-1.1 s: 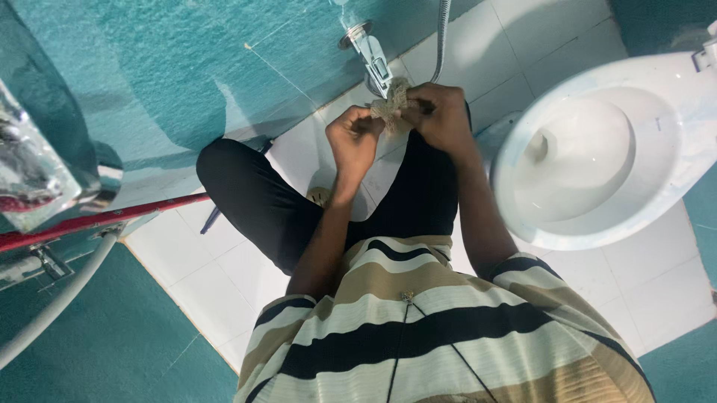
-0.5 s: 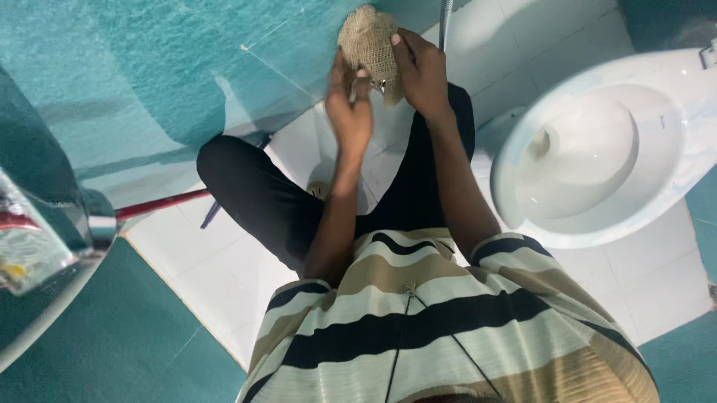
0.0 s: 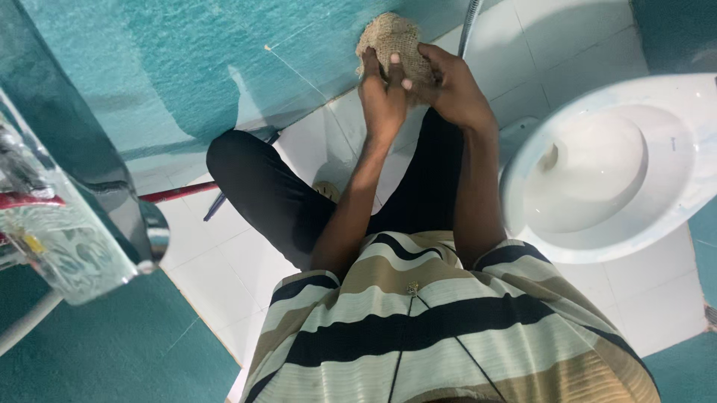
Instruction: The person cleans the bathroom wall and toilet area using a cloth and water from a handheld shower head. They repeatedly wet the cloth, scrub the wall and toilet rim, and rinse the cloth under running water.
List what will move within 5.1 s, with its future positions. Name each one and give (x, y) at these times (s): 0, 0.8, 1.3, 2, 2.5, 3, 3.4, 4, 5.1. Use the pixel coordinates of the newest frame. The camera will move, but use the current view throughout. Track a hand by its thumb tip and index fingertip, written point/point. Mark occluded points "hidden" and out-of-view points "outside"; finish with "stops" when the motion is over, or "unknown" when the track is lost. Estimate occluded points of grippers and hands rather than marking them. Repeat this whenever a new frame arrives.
beige burlap cloth: (392, 47) (382, 48) (370, 48) (368, 47) outside hidden hidden hidden outside
left hand: (392, 57)/(369, 49) (367, 53)/(378, 47) (362, 62)/(366, 58) (364, 72)/(368, 65) outside unknown
right hand: (401, 83)/(409, 48) (379, 46)/(375, 53) (377, 48)/(379, 44) (381, 61)/(380, 25) unknown

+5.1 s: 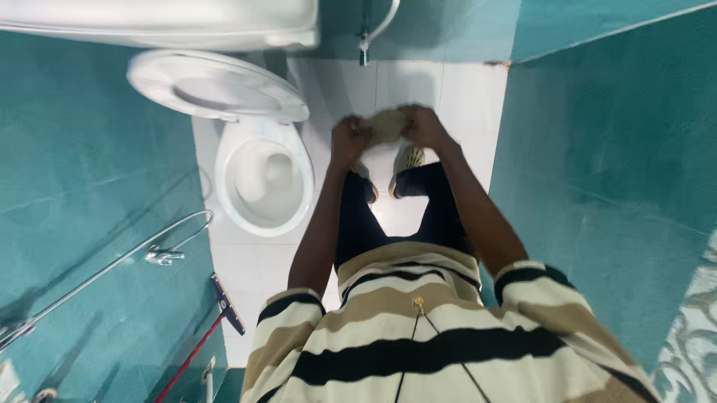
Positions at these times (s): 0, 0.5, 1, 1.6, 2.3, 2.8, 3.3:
beige burlap cloth: (387, 127) (367, 51) (365, 51) (362, 60) (365, 59) (361, 51) (363, 54)
left hand: (370, 128)/(364, 119) (351, 51)/(344, 46) (360, 50)/(362, 43) (349, 54)/(353, 53) (355, 53)/(361, 57) (357, 58)/(360, 62) (348, 47)/(356, 44)
right hand: (402, 131)/(396, 107) (386, 52)/(385, 40) (369, 48)/(363, 44) (374, 59)/(367, 47) (370, 56)/(364, 57) (370, 51)/(365, 51) (369, 44)/(365, 47)

